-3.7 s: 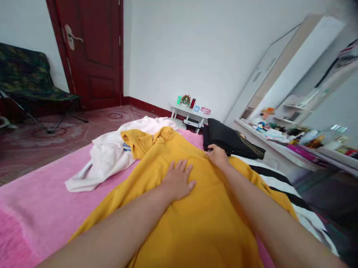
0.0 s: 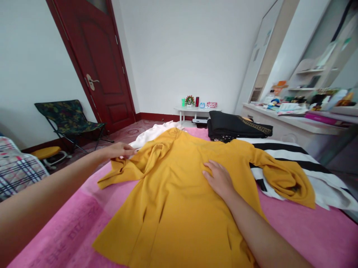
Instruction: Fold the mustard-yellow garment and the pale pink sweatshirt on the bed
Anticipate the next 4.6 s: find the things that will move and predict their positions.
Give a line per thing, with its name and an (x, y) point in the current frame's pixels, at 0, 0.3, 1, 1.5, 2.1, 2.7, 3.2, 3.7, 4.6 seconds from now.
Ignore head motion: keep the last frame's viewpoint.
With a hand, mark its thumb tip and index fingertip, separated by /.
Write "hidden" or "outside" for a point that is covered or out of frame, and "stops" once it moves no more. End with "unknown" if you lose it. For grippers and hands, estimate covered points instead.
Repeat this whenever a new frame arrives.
mustard-yellow long-sleeved garment: (189, 182) (190, 183) (188, 190) (187, 189) (190, 187) (201, 185) (202, 186) (209, 185) (206, 175)
left hand: (137, 153)/(135, 153) (136, 161)/(132, 161) (198, 126)/(198, 118) (138, 190)/(135, 188) (135, 197)/(127, 197) (183, 231)/(183, 231) (187, 156)/(190, 148) (194, 163)/(192, 154) (194, 163)/(194, 155)
right hand: (205, 171)/(204, 164) (205, 171)/(205, 164) (198, 177)/(192, 176) (190, 175)/(186, 172) (185, 152)/(188, 146) (205, 146)/(206, 142) unknown

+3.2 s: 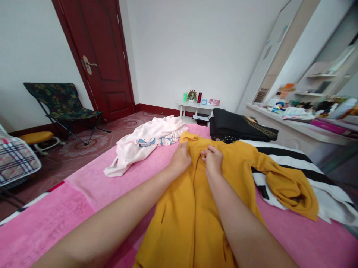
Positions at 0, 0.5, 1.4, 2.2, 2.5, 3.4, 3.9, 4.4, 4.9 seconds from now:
mustard-yellow long-sleeved garment: (200, 188) (207, 186) (206, 177) (206, 177) (207, 177) (205, 178) (206, 193) (205, 202) (205, 202)
left hand: (187, 155)/(190, 146) (193, 162)/(192, 152) (193, 163)/(193, 154) (194, 163)/(195, 153) (194, 164)/(196, 154) (194, 164)/(197, 154) (187, 149)/(188, 145) (185, 202)/(189, 199) outside

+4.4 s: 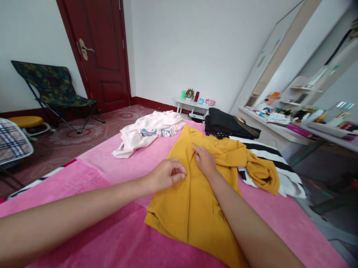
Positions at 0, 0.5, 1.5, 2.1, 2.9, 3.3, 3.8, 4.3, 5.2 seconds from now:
mustard-yellow long-sleeved garment: (199, 180) (199, 179) (201, 176) (203, 173) (204, 172) (204, 174) (203, 173) (203, 172) (199, 162)
left hand: (184, 176)/(187, 175) (180, 229)/(191, 228) (189, 149)/(193, 142) (190, 150)/(193, 144) (190, 151)/(194, 143) (190, 151)/(194, 144) (190, 151)/(194, 144) (190, 151)/(197, 142) (184, 137)/(187, 136)
right hand: (197, 155)/(192, 147) (197, 152)/(192, 150) (204, 154)/(199, 152) (230, 150)/(232, 143) (288, 146)/(281, 138) (293, 160)/(290, 163) (248, 158)/(250, 159) unknown

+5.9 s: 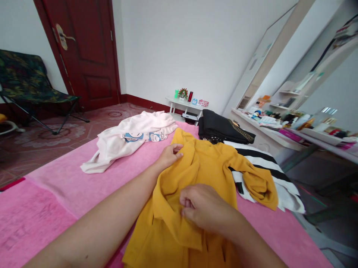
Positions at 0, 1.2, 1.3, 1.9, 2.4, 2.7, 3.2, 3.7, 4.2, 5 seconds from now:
mustard-yellow long-sleeved garment: (190, 179) (190, 180) (188, 181) (191, 181) (190, 183) (189, 184) (188, 198) (187, 201) (189, 195) (189, 192)
right hand: (188, 217)/(184, 205) (196, 177)/(192, 177) (197, 177)/(193, 177) (207, 172)/(206, 176) (206, 172)/(205, 176) (205, 173)/(204, 176) (201, 185)/(199, 175) outside (190, 180)/(190, 176) (190, 186)/(192, 173)

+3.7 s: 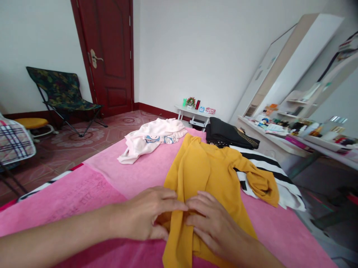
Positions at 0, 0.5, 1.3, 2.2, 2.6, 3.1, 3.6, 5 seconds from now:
mustard-yellow long-sleeved garment: (199, 182) (199, 184) (199, 182) (199, 184) (206, 185) (206, 184) (203, 183) (194, 177)
left hand: (171, 240)/(190, 211) (184, 187)/(189, 166) (189, 176)/(183, 163) (190, 172)/(193, 174) (201, 177)/(203, 170) (201, 177)/(203, 170) (199, 176)/(205, 170) (188, 131)/(191, 132)
right hand: (193, 223)/(186, 226) (200, 173)/(199, 171) (200, 177)/(201, 169) (202, 183)/(199, 183) (234, 169)/(235, 167) (261, 171)/(269, 172) (223, 139)/(225, 129) (206, 209)/(197, 188)

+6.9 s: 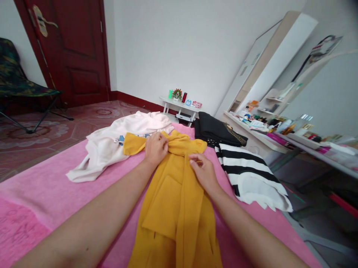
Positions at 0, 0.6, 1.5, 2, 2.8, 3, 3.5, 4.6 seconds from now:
mustard-yellow long-sleeved garment: (179, 185) (179, 189) (178, 190) (182, 198) (181, 210) (179, 212) (182, 211) (173, 190)
left hand: (167, 144)/(167, 144) (170, 155)/(167, 155) (167, 151)/(168, 152) (152, 210)/(169, 220) (185, 194)/(185, 193) (186, 197)/(185, 192) (185, 200)/(183, 194) (134, 124)/(130, 122)
right hand: (192, 161)/(188, 157) (188, 177)/(181, 177) (187, 178)/(181, 178) (192, 174)/(188, 172) (225, 256)/(219, 238) outside (221, 257)/(210, 255) (181, 165)/(185, 154)

